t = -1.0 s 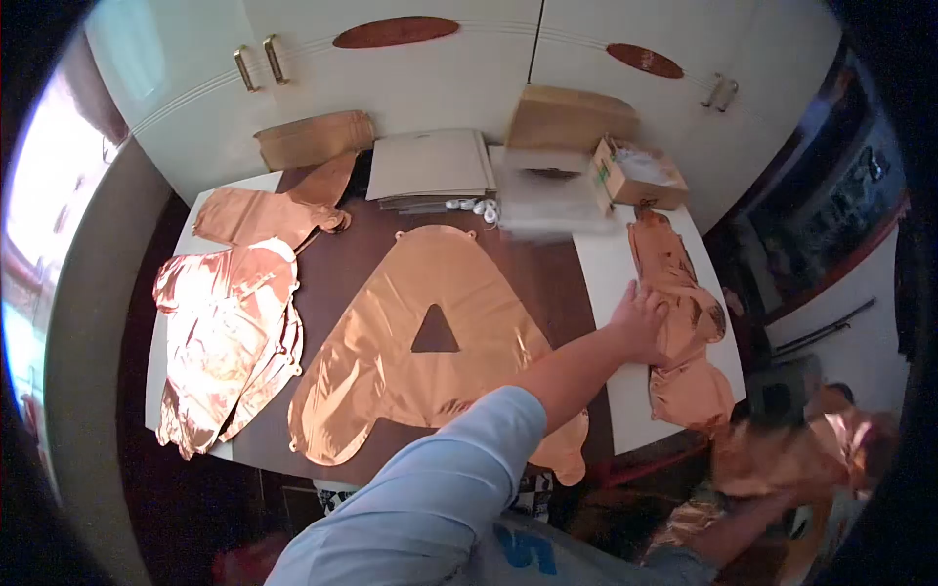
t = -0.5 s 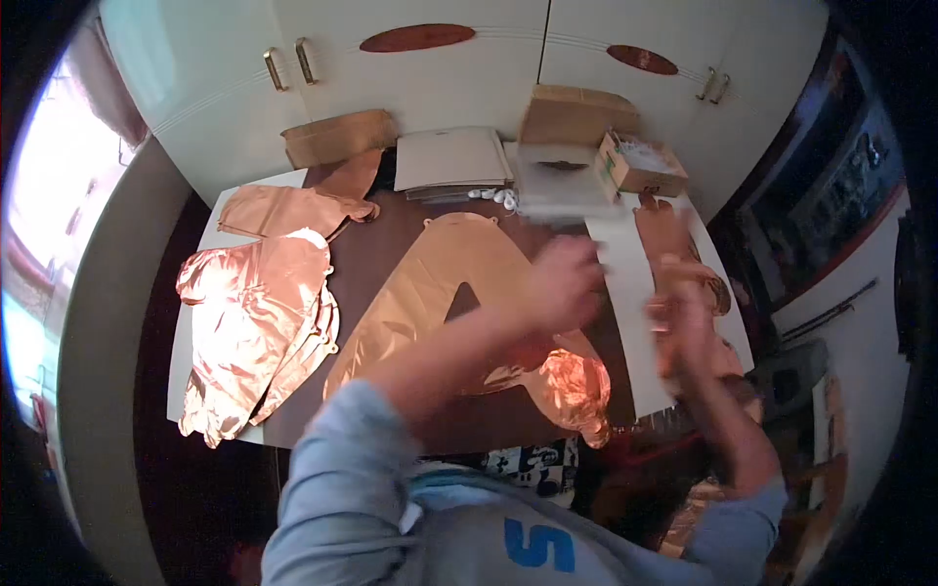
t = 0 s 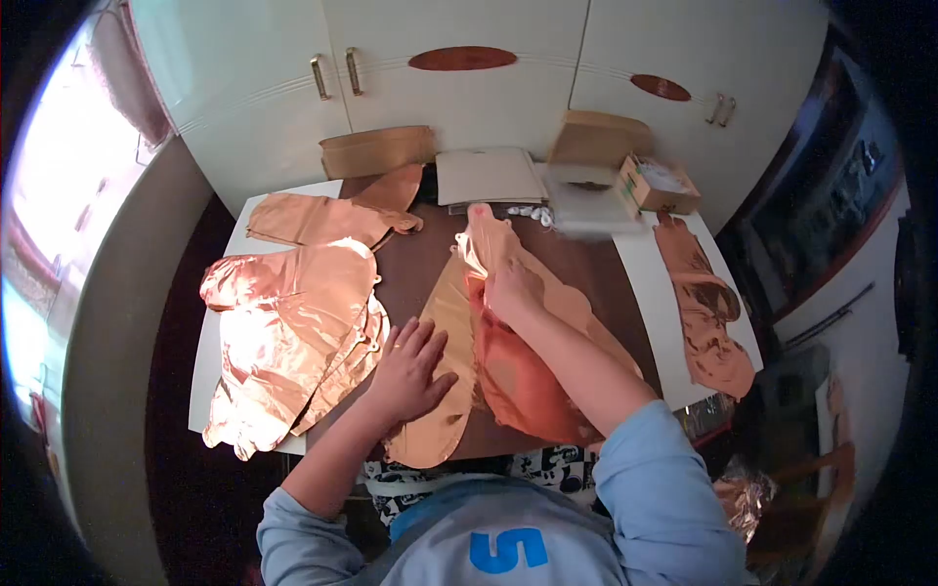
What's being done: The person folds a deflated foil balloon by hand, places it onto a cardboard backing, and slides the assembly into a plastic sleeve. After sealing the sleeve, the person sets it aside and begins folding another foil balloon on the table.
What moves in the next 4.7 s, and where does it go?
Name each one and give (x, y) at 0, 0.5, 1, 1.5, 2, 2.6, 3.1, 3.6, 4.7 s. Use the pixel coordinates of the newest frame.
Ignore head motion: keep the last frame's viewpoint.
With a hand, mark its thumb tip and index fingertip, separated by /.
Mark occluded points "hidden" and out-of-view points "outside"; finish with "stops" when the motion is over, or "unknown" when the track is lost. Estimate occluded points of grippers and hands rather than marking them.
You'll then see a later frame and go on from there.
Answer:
wide rose-gold foil balloon: (535, 340) (521, 347) (510, 350) stops
V-shaped rose-gold foil letter balloon: (343, 218) (343, 218) (343, 218) (343, 218) (343, 217) (341, 215) (340, 215) (338, 215) (173, 128)
left hand: (451, 378)/(442, 335) (448, 380)/(438, 334) (409, 319)/(406, 300) (403, 225)/(407, 221) (401, 214)/(405, 218) (393, 214)/(393, 206) (390, 210)/(388, 201) (375, 199)/(372, 198) (173, 78)/(170, 80)
right hand: (491, 272)/(501, 270) (502, 303)/(501, 276) (499, 302)/(498, 274) (482, 278)/(479, 257) (417, 226)/(417, 225) (413, 229)/(414, 229) (401, 206)/(402, 210) (388, 216)/(390, 209) (374, 217)/(389, 188)

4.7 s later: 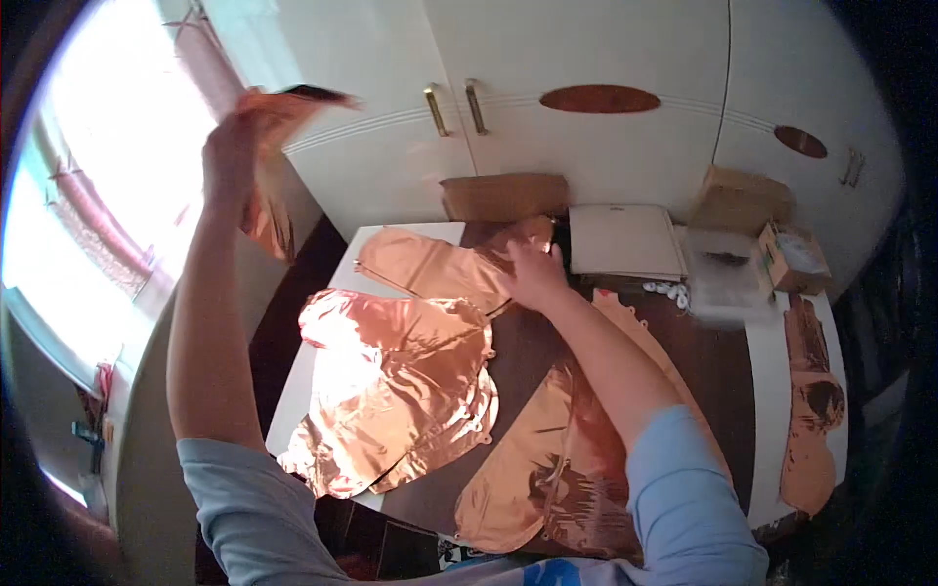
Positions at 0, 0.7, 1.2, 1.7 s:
V-shaped rose-gold foil letter balloon: (270, 154) (592, 246) (631, 516) (649, 479)
left hand: (254, 112)/(253, 110) (540, 495)/(563, 480) (578, 509)/(589, 463) (571, 503)/(581, 457)
right hand: (497, 279)/(515, 244) (644, 205)/(642, 186) (677, 533)/(682, 524) (653, 545)/(660, 528)

